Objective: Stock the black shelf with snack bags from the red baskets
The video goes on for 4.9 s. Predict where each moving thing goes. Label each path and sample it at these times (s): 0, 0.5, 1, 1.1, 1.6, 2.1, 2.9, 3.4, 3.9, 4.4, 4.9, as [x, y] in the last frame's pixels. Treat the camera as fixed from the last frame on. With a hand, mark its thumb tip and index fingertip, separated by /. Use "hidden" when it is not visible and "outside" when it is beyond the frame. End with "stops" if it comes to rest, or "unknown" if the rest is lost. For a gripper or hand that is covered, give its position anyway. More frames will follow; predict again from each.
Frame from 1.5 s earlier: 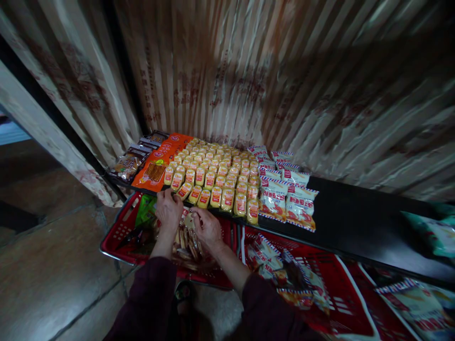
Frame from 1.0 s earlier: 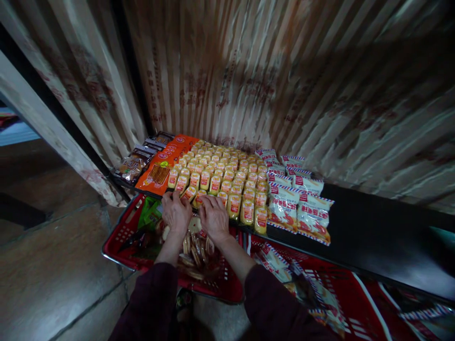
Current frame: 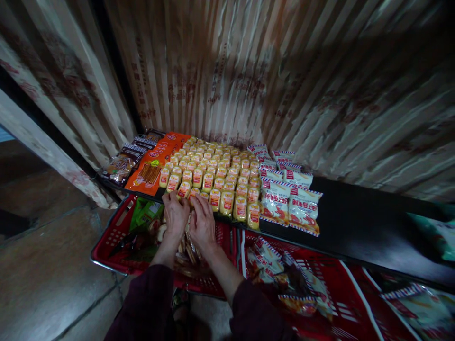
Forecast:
left hand: [181, 198]/[178, 191] [182, 196]/[179, 191] [181, 195]/[179, 196] [181, 196]/[180, 199] [182, 198]/[182, 201] [184, 199]/[183, 202] [185, 198]/[184, 203] [185, 201]/[186, 200] [184, 200]/[187, 198] [183, 201]/[188, 197] [183, 200]/[187, 193]
right hand: [195, 213]/[191, 196] [190, 221]/[191, 206] [184, 221]/[191, 204] [184, 222]/[191, 203] [185, 220]/[191, 202] [185, 221]/[186, 204] [186, 218]/[182, 202] [184, 216]/[187, 201] [187, 219]/[184, 204] [190, 218]/[188, 207] [189, 216]/[190, 201]

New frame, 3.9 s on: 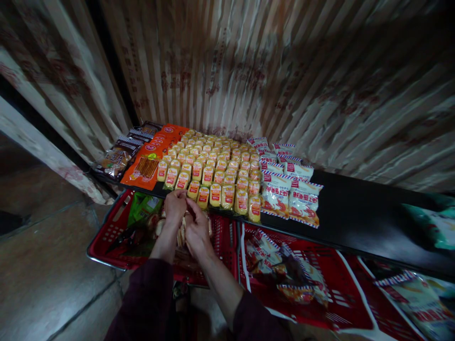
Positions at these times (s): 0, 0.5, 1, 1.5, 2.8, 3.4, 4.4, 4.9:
small yellow cake packet: [193, 190] [193, 190] [192, 187] [193, 185] [194, 185] [195, 183] stops
left hand: [183, 194]/[186, 192] [182, 195]/[187, 191] [182, 194]/[186, 187] [182, 193]/[187, 188] [189, 191]/[191, 184] [191, 190]/[190, 184] [189, 189]/[191, 189] [200, 192]/[197, 194]
right hand: [186, 213]/[184, 198] [189, 212]/[187, 201] [188, 210]/[189, 195] [188, 208]/[186, 193] [194, 220]/[190, 199] [197, 214]/[200, 200] [195, 204]/[197, 193] [199, 202]/[201, 195]

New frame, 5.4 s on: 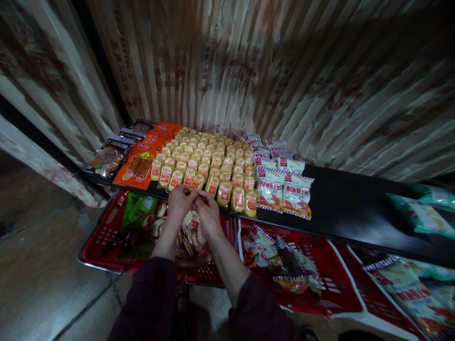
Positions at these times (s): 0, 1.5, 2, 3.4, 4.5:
left hand: [194, 190]/[191, 191] [193, 191]/[196, 193] [196, 191]/[197, 194] [197, 193]/[202, 192] [210, 186]/[202, 169]

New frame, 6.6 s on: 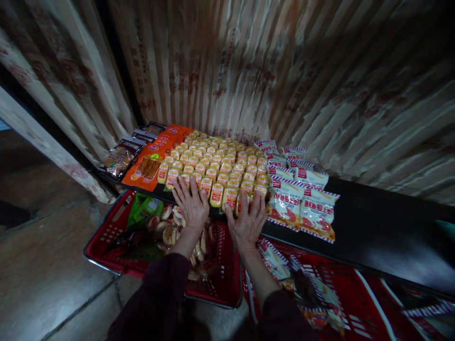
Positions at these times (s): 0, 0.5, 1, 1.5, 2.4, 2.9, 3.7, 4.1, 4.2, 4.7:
left hand: [203, 191]/[192, 177] [206, 191]/[196, 175] [208, 193]/[198, 176] [215, 199]/[205, 181] [215, 197]/[207, 180] [215, 198]/[206, 180] [222, 250]/[226, 247] [227, 286]/[227, 282] [228, 292]/[228, 287] [235, 309]/[234, 306]
right hand: [228, 205]/[244, 191] [229, 205]/[243, 191] [226, 205]/[243, 191] [226, 206]/[240, 190] [226, 206]/[240, 190] [227, 208]/[241, 192] [223, 282]/[219, 259] [234, 310]/[221, 296] [237, 314]/[222, 306] outside

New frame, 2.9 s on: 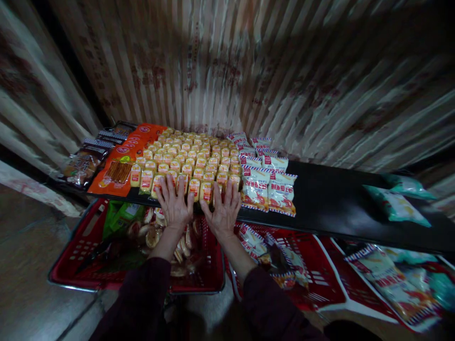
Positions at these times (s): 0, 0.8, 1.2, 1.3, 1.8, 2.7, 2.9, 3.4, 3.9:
small snack bag with striped edges: hidden hidden hidden hidden hidden [306, 253] [313, 272] [336, 303] [295, 274]
left hand: [191, 194]/[181, 177] [203, 242]/[207, 238] [210, 274]/[211, 271] [212, 280]/[212, 275] [219, 293]/[219, 291] [223, 282]/[218, 272] [226, 286]/[220, 268] [254, 284]/[256, 273] [252, 283]/[255, 278]
right hand: [204, 201]/[216, 184] [206, 271]/[200, 251] [217, 294]/[205, 285] [220, 297]/[207, 293] [233, 330]/[219, 329] [315, 268]/[298, 265] [331, 284]/[311, 278] [365, 313]/[335, 305] [317, 284]/[301, 281]

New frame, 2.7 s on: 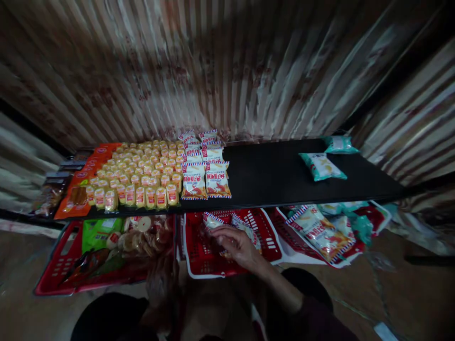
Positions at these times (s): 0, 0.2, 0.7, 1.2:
small snack bag with striped edges: [215, 225] [212, 239] [229, 257] [227, 243]
left hand: [171, 263]/[172, 256] [171, 265]/[171, 252] [194, 259]/[198, 250] [203, 258]/[208, 254]
right hand: [218, 236]/[210, 236] [220, 244]/[212, 244] [243, 260]/[233, 259] [240, 248]/[234, 248]

